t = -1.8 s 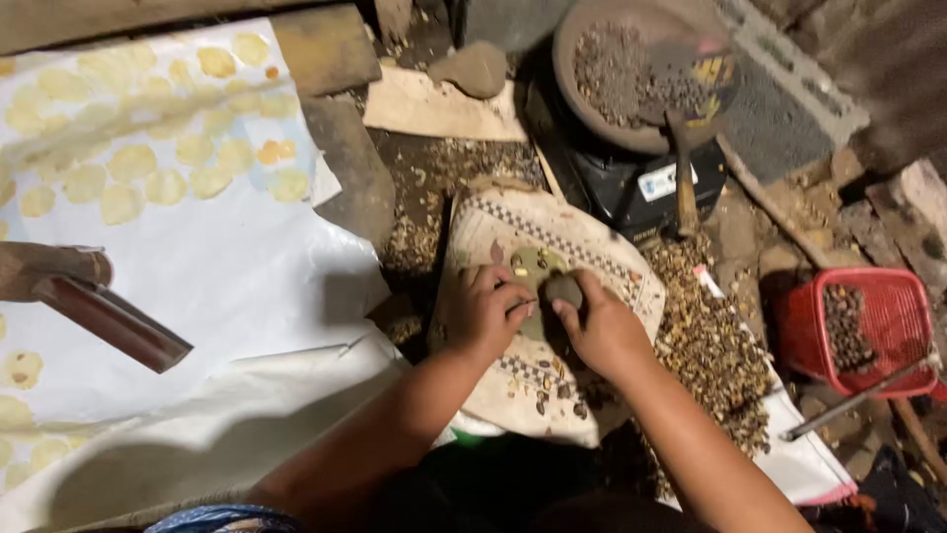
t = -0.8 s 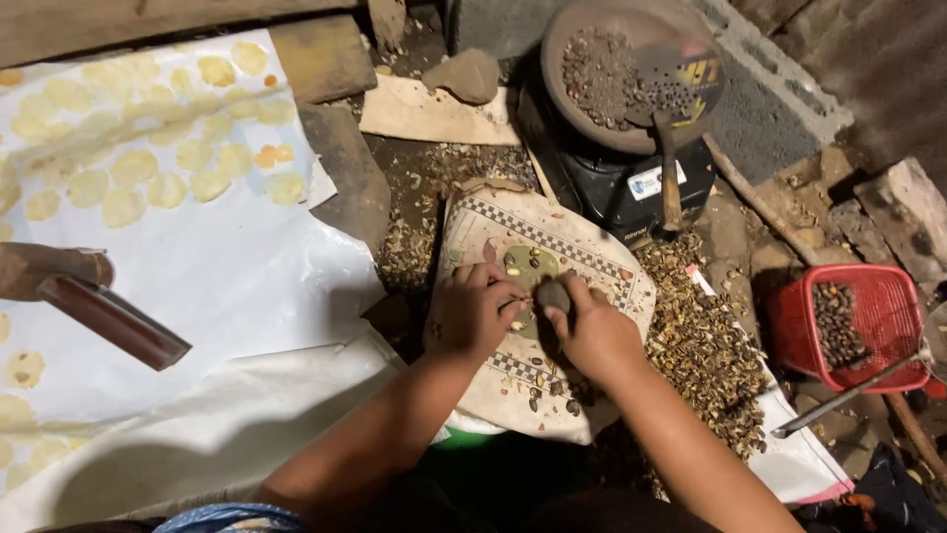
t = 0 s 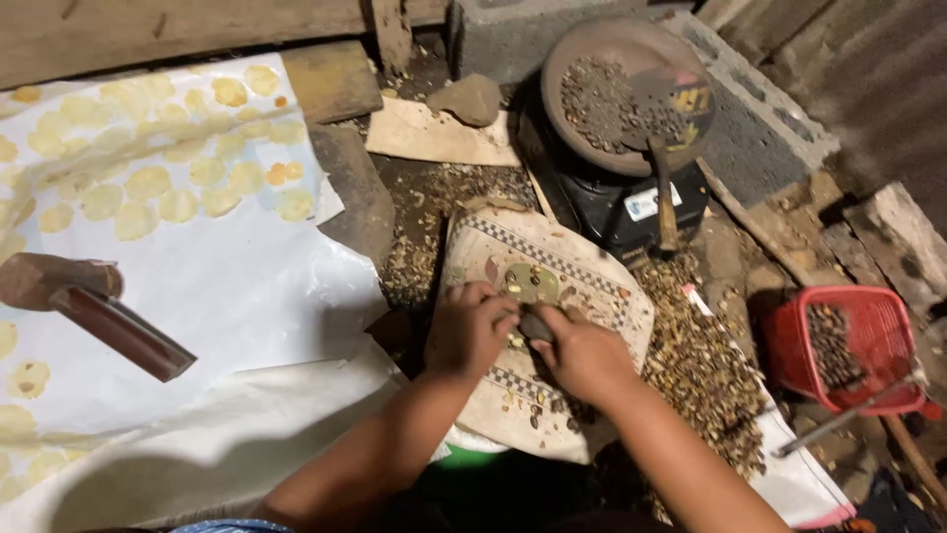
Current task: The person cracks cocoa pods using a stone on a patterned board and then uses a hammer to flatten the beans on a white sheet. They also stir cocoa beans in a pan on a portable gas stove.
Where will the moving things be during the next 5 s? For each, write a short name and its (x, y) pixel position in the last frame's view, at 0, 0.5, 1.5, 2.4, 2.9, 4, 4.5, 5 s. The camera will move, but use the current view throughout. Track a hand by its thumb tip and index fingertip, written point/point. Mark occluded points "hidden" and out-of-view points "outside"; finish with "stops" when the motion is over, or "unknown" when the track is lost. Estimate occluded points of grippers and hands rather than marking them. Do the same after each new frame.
round grey stone: (537, 321) (538, 300) (531, 302) (518, 299) (503, 303) (584, 353) (548, 344) (595, 352)
left hand: (513, 323)/(509, 311) (494, 320)/(497, 311) (489, 308)/(491, 298) (482, 307)/(496, 296) (482, 324)/(483, 290) (516, 358)/(516, 345) (517, 352)/(528, 316) (491, 359)/(503, 331)
right hand: (539, 348)/(539, 316) (532, 311)/(544, 287) (525, 319)/(535, 292) (519, 321)/(528, 295) (508, 325)/(511, 288) (576, 364)/(589, 334) (544, 359)/(553, 329) (557, 442)/(534, 430)

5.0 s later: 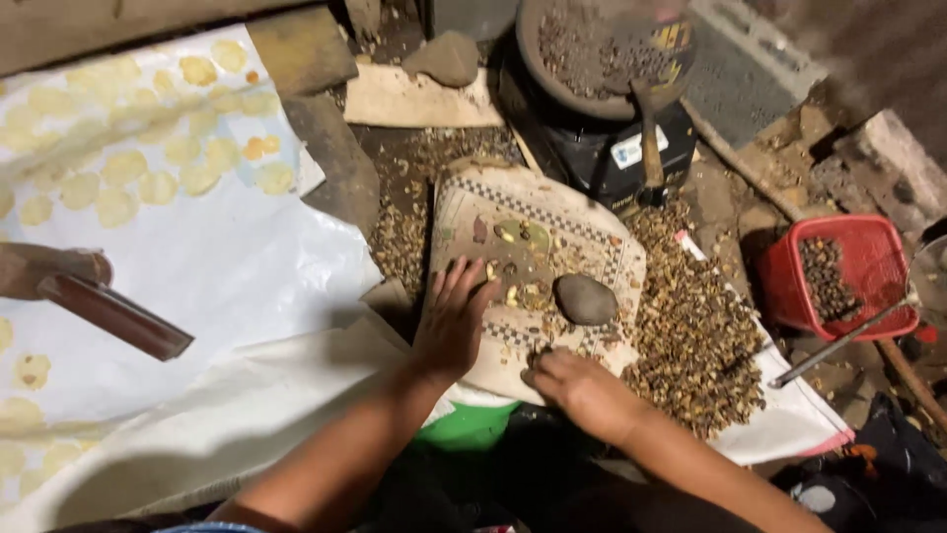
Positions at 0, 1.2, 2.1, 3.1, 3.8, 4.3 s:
handful of pale shelled kernels: (511, 292) (511, 292) (486, 245) hidden (466, 228) (435, 235)
left hand: (484, 311)/(493, 282) (486, 323)/(482, 278) (479, 277)/(485, 273) (484, 287)/(494, 281) (436, 218)/(473, 232) (473, 224)/(489, 228)
right hand: (555, 388)/(532, 378) (517, 309)/(512, 301) (559, 231)/(553, 224) (554, 256)/(546, 253) (506, 280)/(496, 267) (545, 237)/(536, 215)

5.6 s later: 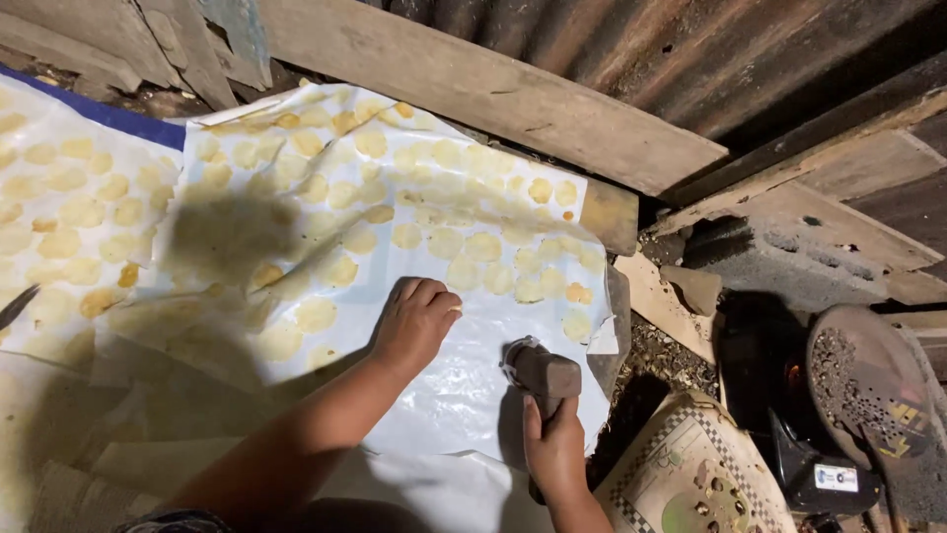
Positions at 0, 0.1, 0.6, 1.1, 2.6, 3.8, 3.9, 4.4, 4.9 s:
square-headed hammer with brown handle: (547, 400) (551, 392) (521, 339) (522, 323) (551, 314) (589, 312) (505, 332) (466, 327) (469, 296)
left hand: (457, 315)/(456, 308) (465, 314)/(470, 308) (465, 312)/(464, 300) (442, 316)/(441, 303) (455, 310)/(454, 304) (455, 315)/(459, 286) (432, 319)/(430, 281) (375, 305)/(370, 289) (411, 287)/(406, 280)
right hand: (529, 408)/(554, 384) (535, 397)/(557, 384) (506, 342)/(527, 340) (508, 331)/(531, 327) (535, 311)/(547, 328) (548, 316)/(541, 365) (490, 341)/(497, 338) (451, 333)/(479, 324) (453, 302)/(473, 305)

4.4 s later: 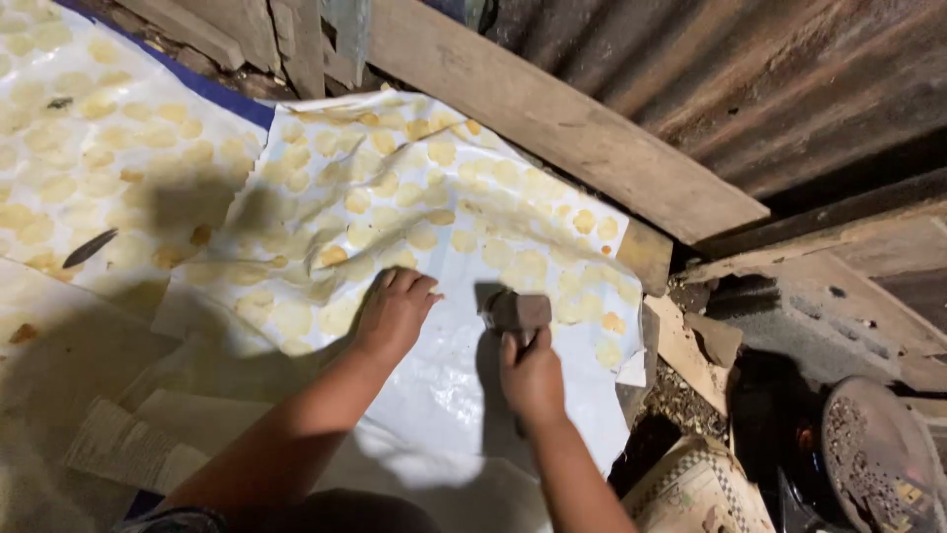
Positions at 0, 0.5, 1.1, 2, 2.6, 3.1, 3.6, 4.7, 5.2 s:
square-headed hammer with brown handle: (522, 333) (537, 305) (502, 289) (509, 266) (490, 286) (555, 205) (472, 255) (573, 386) (573, 386)
perforated ladle with wooden handle: (903, 524) (903, 524) (903, 524) (903, 524) (903, 524) (903, 524) (903, 524) (903, 524) (927, 504)
left hand: (435, 300)/(434, 283) (467, 289)/(463, 282) (415, 292)/(416, 283) (399, 312)/(396, 292) (416, 279)/(419, 272) (440, 266)/(436, 249) (403, 291)/(397, 261) (400, 344)/(405, 275) unknown
right hand: (505, 336)/(530, 333) (519, 306)/(531, 313) (487, 294)/(512, 292) (496, 265)/(511, 278) (475, 287)/(497, 289) (521, 227)/(501, 269) (454, 261)/(482, 266) (755, 493)/(767, 477) outside

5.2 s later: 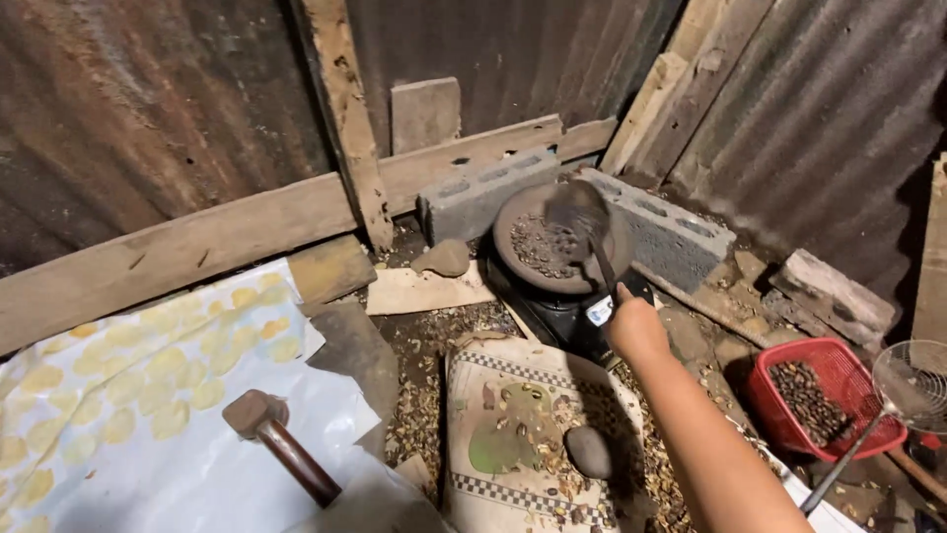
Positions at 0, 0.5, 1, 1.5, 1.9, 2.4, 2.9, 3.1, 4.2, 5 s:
perforated ladle with wooden handle: (592, 237) (569, 275) (587, 235) (576, 269) (569, 261) (578, 257) (573, 259) (572, 257) (608, 266) (568, 260)
batch of dark roasted beans: (542, 246) (533, 243) (544, 239) (539, 238) (546, 231) (555, 228) (554, 233) (552, 228) (587, 242) (540, 228)
right hand: (614, 319)/(620, 290) (589, 311)/(577, 313) (613, 318)/(613, 283) (607, 305)/(596, 312) (601, 302)/(600, 300) (615, 299)/(610, 299) (612, 298)/(610, 300) (606, 303)/(603, 303) (649, 311)/(645, 309) (599, 301)/(596, 300)

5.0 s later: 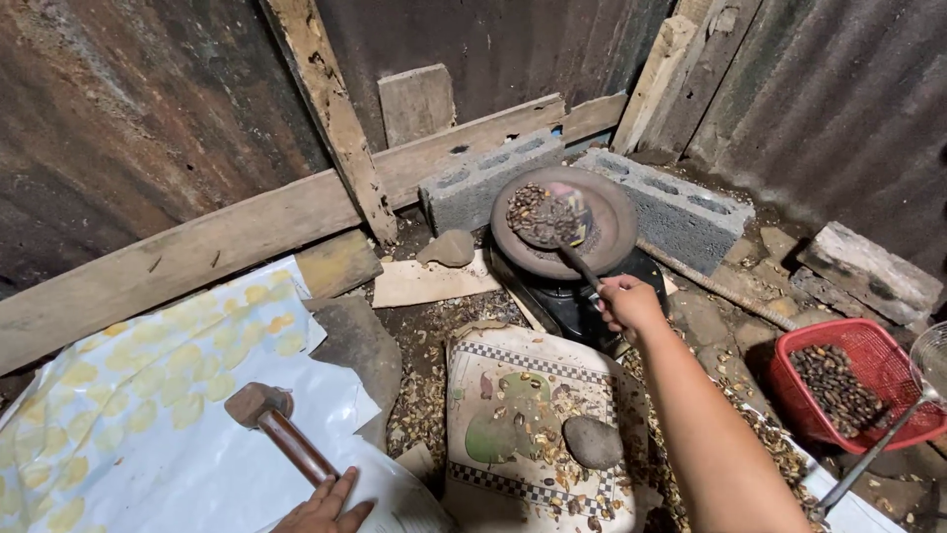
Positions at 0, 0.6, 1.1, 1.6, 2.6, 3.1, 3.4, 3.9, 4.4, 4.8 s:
perforated ladle with wooden handle: (565, 247) (565, 247) (600, 246) (562, 255) (558, 251) (568, 240) (583, 236) (577, 242) (584, 236) (584, 219)
batch of dark roasted beans: (545, 215) (553, 220) (586, 222) (546, 228) (544, 225) (556, 214) (569, 207) (564, 216) (566, 205) (565, 188)
left hand: (355, 532)/(372, 505) outside/(371, 504) (367, 518)/(358, 478) outside/(376, 508) stops
right hand: (603, 288)/(600, 288) (608, 290)/(606, 290) (646, 294)/(646, 292) (612, 289)/(610, 293) (611, 295)/(607, 293) (618, 287)/(614, 287) (631, 283)/(625, 282) (630, 289)/(625, 288) (635, 282)/(627, 283) (637, 271)/(632, 268)

